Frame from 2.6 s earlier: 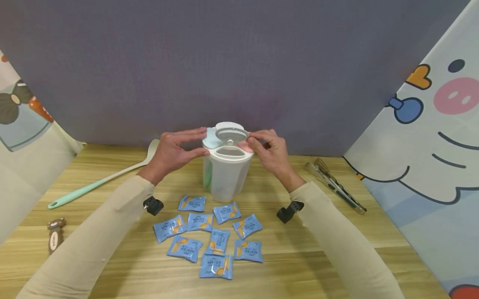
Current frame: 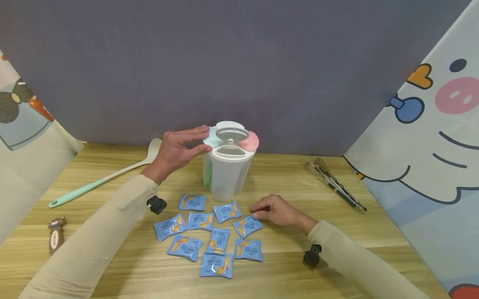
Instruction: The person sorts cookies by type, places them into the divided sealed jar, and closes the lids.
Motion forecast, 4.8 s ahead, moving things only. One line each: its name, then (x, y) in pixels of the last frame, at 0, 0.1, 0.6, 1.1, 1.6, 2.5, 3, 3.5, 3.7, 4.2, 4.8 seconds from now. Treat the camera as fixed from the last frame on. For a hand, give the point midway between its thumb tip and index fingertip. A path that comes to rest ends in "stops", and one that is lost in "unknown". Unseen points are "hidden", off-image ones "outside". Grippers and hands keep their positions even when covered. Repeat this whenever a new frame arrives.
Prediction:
right hand: (253, 215) (253, 216) (254, 219) (255, 216) (257, 157) (249, 140) (249, 139) (250, 140) (259, 147) (258, 216) (255, 223)

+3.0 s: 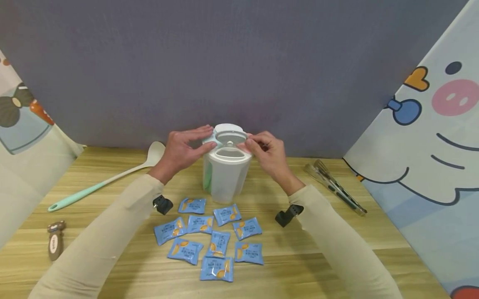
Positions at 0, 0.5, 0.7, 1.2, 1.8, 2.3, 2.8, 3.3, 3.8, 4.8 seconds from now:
blue cookie packet: (247, 228) (247, 228) (247, 228) (247, 228) (247, 227) (249, 225) (264, 198) (262, 158) (247, 146) (240, 148)
right hand: (249, 141) (250, 142) (259, 149) (259, 218) (256, 225) (265, 223) (279, 194) (280, 155) (265, 140) (250, 137)

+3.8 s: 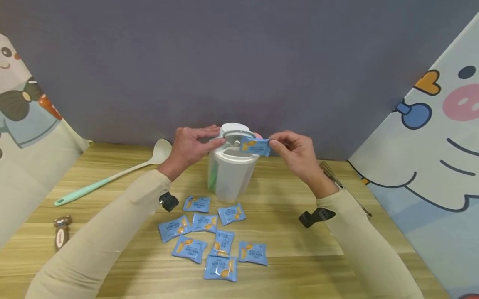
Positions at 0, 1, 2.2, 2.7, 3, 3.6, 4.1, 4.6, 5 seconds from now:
blue cookie packet: (255, 146) (247, 148) (229, 192) stops
right hand: (273, 141) (257, 138) (252, 140) (256, 175) (255, 201) (261, 247) (263, 253) (266, 251) (274, 245)

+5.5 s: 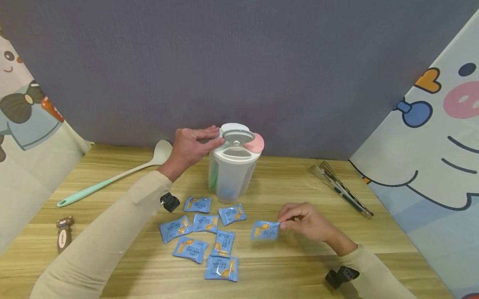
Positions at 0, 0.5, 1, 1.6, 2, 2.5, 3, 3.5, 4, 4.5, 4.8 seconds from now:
blue cookie packet: (265, 231) (270, 201) (273, 170) (266, 148) (256, 144) (250, 145) (248, 147) (245, 148) (241, 148) (240, 149) (228, 190)
right hand: (282, 228) (287, 201) (291, 171) (284, 148) (274, 144) (267, 142) (261, 137) (255, 138) (251, 139) stops

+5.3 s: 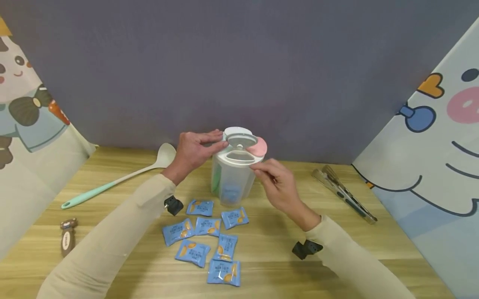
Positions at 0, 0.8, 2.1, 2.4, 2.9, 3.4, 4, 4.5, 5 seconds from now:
blue cookie packet: (235, 218) (235, 218) (240, 222) (243, 222) (247, 209) (254, 199) (256, 175) (259, 156) (257, 145)
right hand: (255, 169) (245, 208) (246, 213) (249, 213) (257, 204) (266, 193) (272, 167) (275, 147) (275, 138)

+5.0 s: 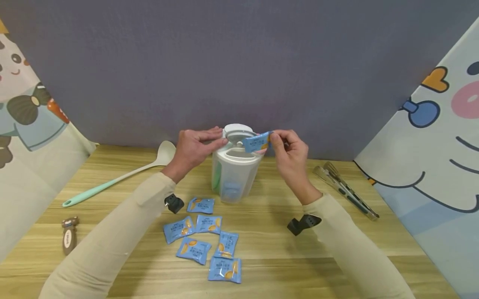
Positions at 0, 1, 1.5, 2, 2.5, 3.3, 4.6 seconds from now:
grey flip lid of the jar: (241, 136) (241, 136) (241, 137) (242, 137) (241, 138) (242, 145) (239, 151)
blue cookie packet: (257, 143) (247, 150) (233, 182) stops
right hand: (275, 135) (260, 139) (260, 139) (263, 136) (259, 138) (260, 147) (260, 147)

